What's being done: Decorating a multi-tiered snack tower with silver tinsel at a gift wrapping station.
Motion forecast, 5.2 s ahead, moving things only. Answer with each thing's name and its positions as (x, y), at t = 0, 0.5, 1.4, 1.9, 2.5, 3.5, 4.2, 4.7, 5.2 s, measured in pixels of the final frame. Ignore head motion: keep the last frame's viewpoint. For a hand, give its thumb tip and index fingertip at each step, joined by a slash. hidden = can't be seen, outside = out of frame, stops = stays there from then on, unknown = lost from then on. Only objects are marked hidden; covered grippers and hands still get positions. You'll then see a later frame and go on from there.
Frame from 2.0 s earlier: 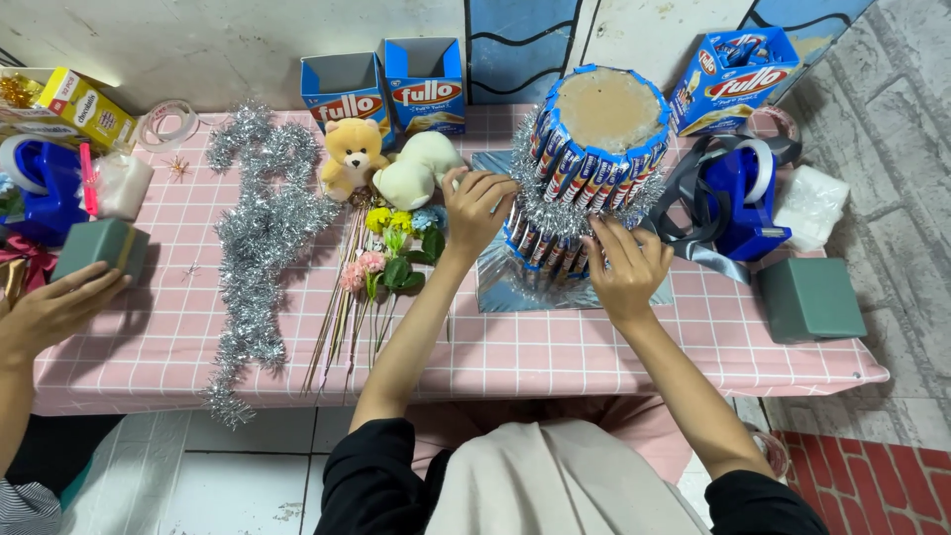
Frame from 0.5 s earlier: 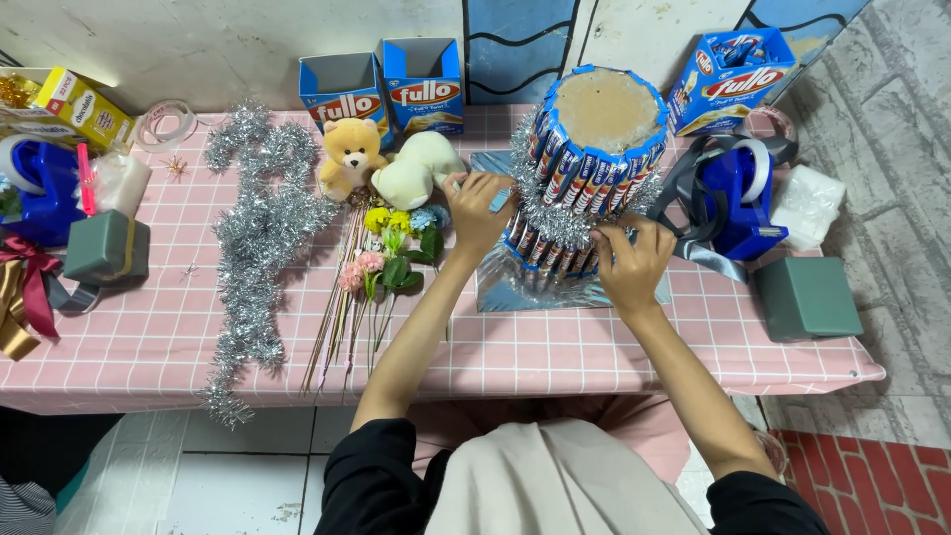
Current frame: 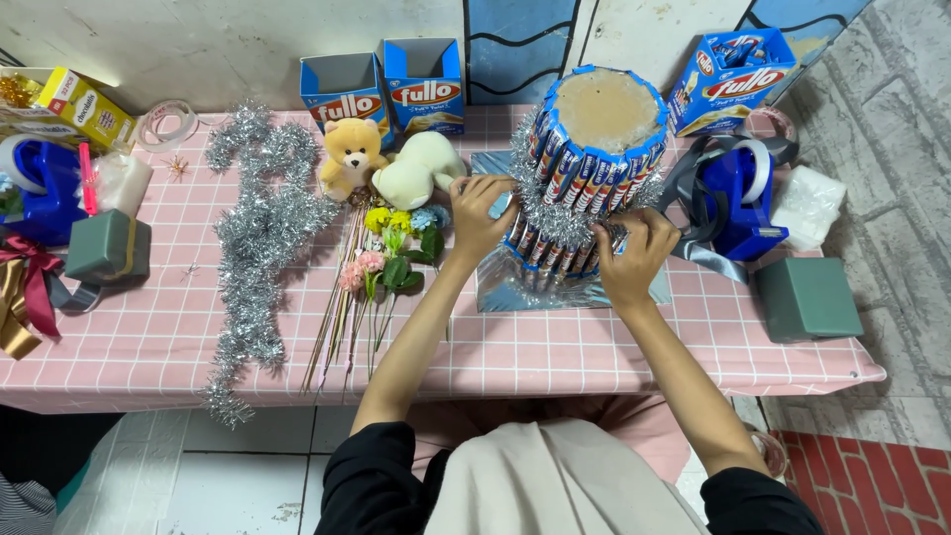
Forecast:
long silver tinsel garland: (250, 305) (250, 305) (250, 305) (250, 305) (250, 305) (250, 305) (257, 247) (244, 170) (257, 214)
curled silver tinsel garland: (267, 163) (267, 163) (267, 163) (267, 163) (267, 163) (267, 163) (267, 163) (274, 210) (273, 267)
left hand: (518, 196)/(518, 190) (511, 217)/(513, 205) (498, 221)/(500, 206) (506, 233)/(496, 205) (506, 213)/(496, 186) (469, 203)/(477, 193) (274, 219)/(271, 213) (235, 153)/(168, 94) (171, 44)/(189, 37)
right hand: (593, 226)/(616, 224) (641, 250)/(658, 232) (647, 235)/(642, 223) (623, 250)/(627, 221) (627, 224)/(625, 196) (657, 212)/(655, 198) (657, 213)/(651, 205) stops

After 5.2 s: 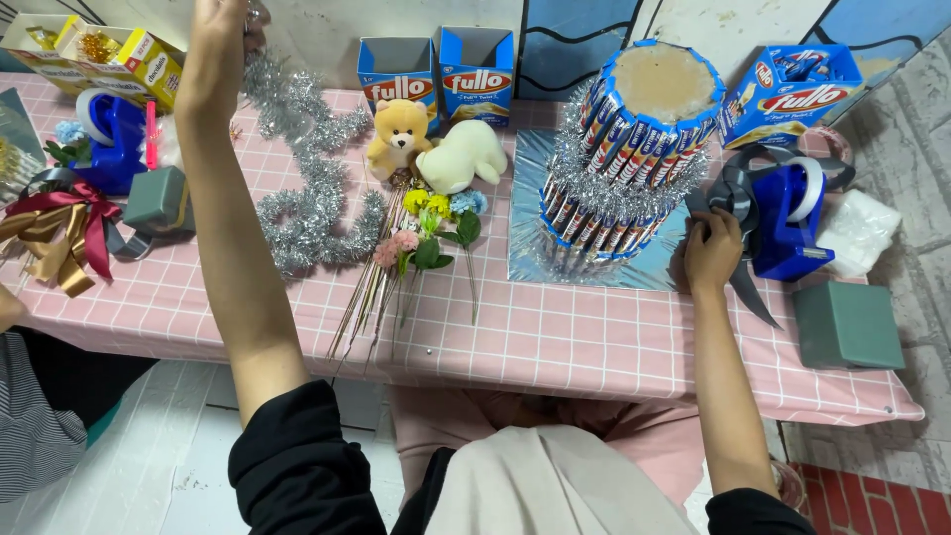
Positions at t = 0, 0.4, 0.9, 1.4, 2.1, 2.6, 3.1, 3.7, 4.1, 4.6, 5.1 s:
long silver tinsel garland: (305, 163) (325, 213) (285, 222) (294, 198) (317, 141) (312, 233) (282, 241) (234, 64) (486, 116) (544, 150) (562, 149)
curled silver tinsel garland: (312, 223) (347, 214) (340, 179) (342, 172) (347, 156) (342, 246) stops
short silver tinsel piece: hidden hidden hidden hidden hidden hidden hidden hidden (461, 217) (474, 264) (474, 264)
left hand: outside (305, 163)/(309, 133) (335, 252)/(333, 235) unknown
right hand: (706, 223)/(697, 214) (707, 221)/(699, 214) (709, 213)/(699, 212) (709, 225)/(697, 214) (709, 226)/(697, 215) (707, 225)/(696, 217) (707, 221)/(697, 216) (718, 223)/(711, 207) (673, 220)/(670, 203) (598, 181)/(596, 179) (560, 133)/(578, 153)

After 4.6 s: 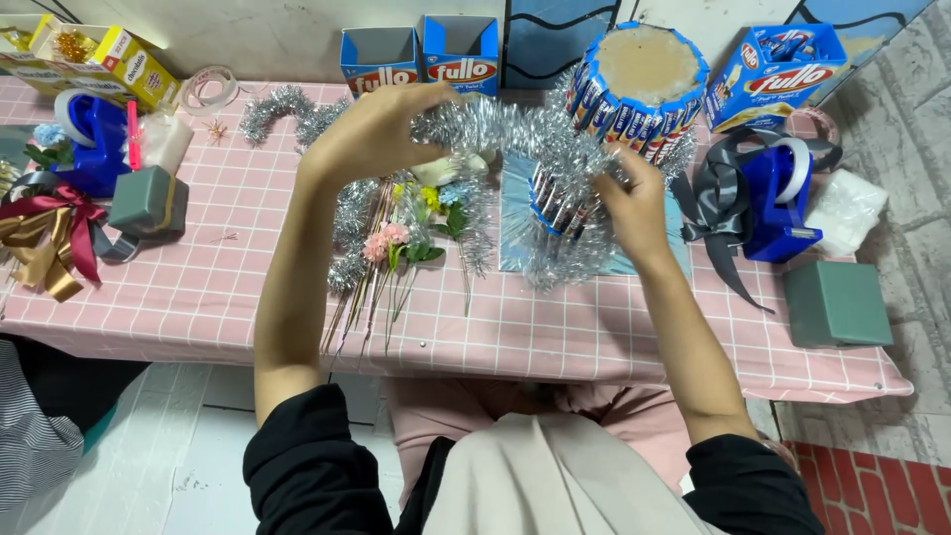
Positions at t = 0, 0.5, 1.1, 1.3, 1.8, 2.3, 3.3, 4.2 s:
long silver tinsel garland: (532, 137) (549, 134) (629, 178) (652, 99) (564, 64) (540, 166) (635, 252) (646, 262)
left hand: (442, 156)/(456, 92) (505, 185)/(494, 79) (484, 212)/(498, 199) (478, 124)/(489, 140) (516, 82)/(508, 88) (525, 181)/(513, 162) (537, 221)/(541, 215) (542, 233)/(548, 217)
right hand: (588, 167)/(586, 165) (548, 118)/(566, 139) (729, 165)/(739, 174) (777, 79)/(780, 79) (683, 51)/(691, 55) (678, 191)/(696, 175) (639, 249)/(654, 221) (661, 266)/(643, 252)

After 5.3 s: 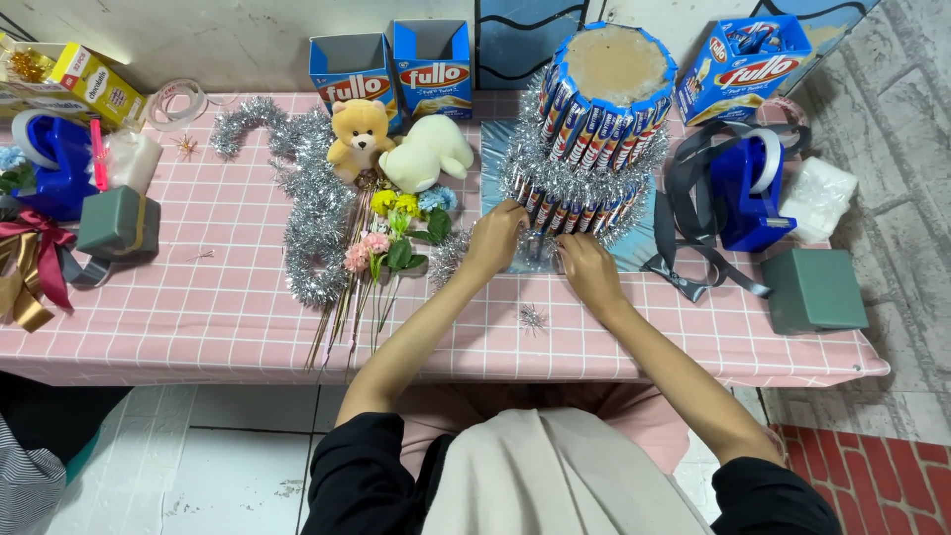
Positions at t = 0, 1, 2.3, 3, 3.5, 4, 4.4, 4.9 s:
medium silver tinsel garland: (315, 208) (303, 180) (254, 104) (509, 197) (494, 196) (515, 223) (527, 235) (554, 248)
left hand: (514, 226)/(526, 225) (359, 183)/(332, 171) (194, 46)/(216, 77) (487, 166)/(488, 145) (392, 117)/(445, 110) (484, 154)/(481, 137) (506, 168)/(505, 141) (509, 172)/(511, 162)
right hand: (558, 248)/(558, 246) (556, 255)/(547, 247) (558, 254)/(547, 238) (501, 264)/(547, 208) (568, 282)/(569, 242) (574, 307)/(569, 290) (592, 307)/(581, 291) (636, 242)/(637, 227)

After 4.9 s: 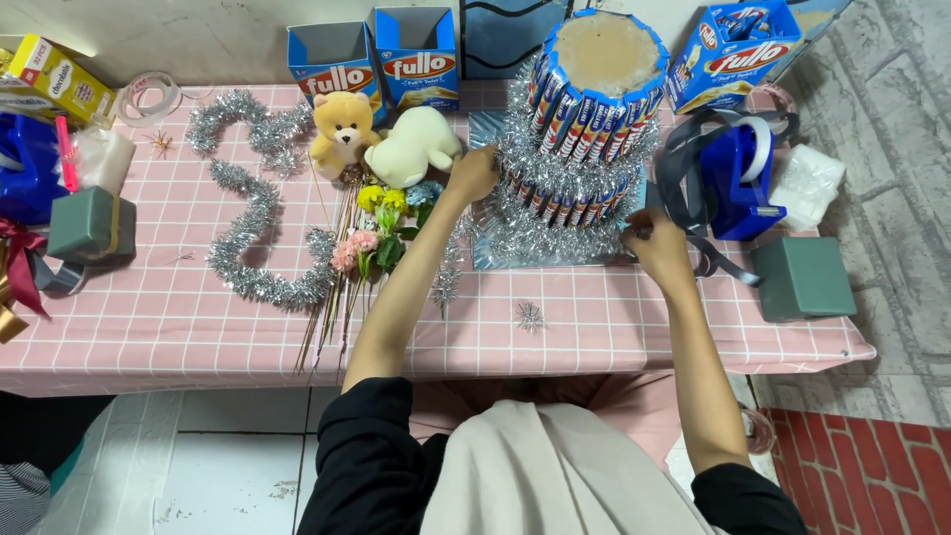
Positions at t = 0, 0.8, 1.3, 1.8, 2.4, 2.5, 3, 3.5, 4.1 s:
short silver tinsel piece: (449, 270) (449, 270) (449, 270) (449, 270) (458, 252) (457, 257) (294, 219) (280, 214) (280, 214)
tiny silver tinsel scrap: (529, 315) (529, 315) (529, 315) (527, 320) (465, 272) (463, 272) hidden hidden hidden
left hand: (495, 167)/(497, 157) (496, 176)/(496, 152) (514, 258)/(505, 238) (514, 314)/(521, 314) (455, 280)/(461, 264) (452, 277)/(462, 267) (291, 219)/(305, 198) (423, 229)/(419, 204) (491, 160)/(478, 145)
right hand: (625, 237)/(626, 222) (618, 211)/(621, 206) (615, 214)/(620, 210) (617, 216)/(621, 211) (616, 214)/(621, 211) (615, 213)/(621, 211) (615, 215)/(621, 212) (622, 214)/(633, 202) (614, 213)/(618, 208)

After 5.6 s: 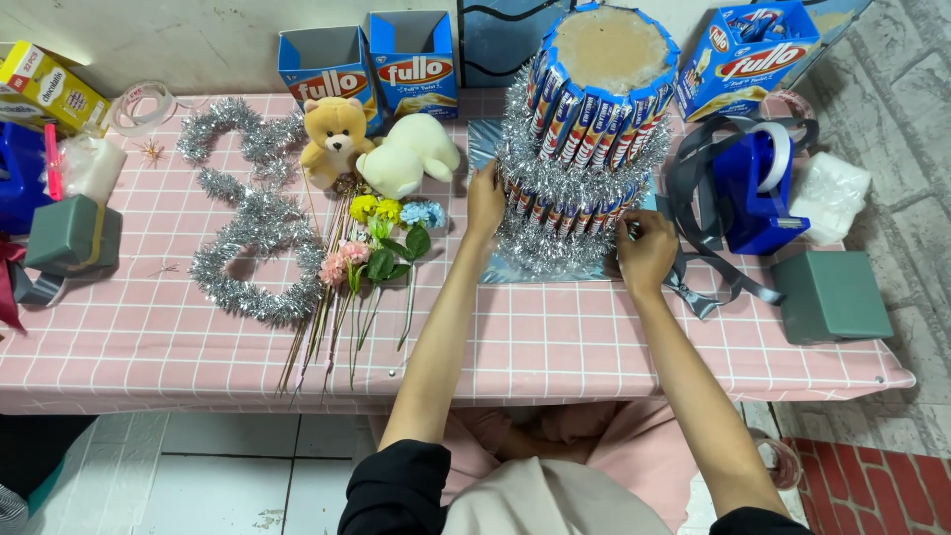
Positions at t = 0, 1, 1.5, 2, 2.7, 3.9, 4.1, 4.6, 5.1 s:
medium silver tinsel garland: (550, 253) (536, 255) (545, 250) (529, 242) stops
left hand: (500, 175)/(502, 158) (480, 160)/(480, 138) (489, 177)/(499, 170) (479, 197)/(467, 150) (505, 193)/(495, 160) (502, 191)/(501, 162) (488, 185)/(439, 165) (509, 141)/(502, 145) (508, 143)/(509, 150)
right hand: (621, 222)/(625, 218) (638, 195)/(656, 163) (625, 209)/(624, 177) (659, 190)/(678, 156) (626, 211)/(637, 182) (537, 192)/(510, 186) (529, 185)/(512, 189) (526, 174)/(513, 180) (519, 169)/(528, 164)

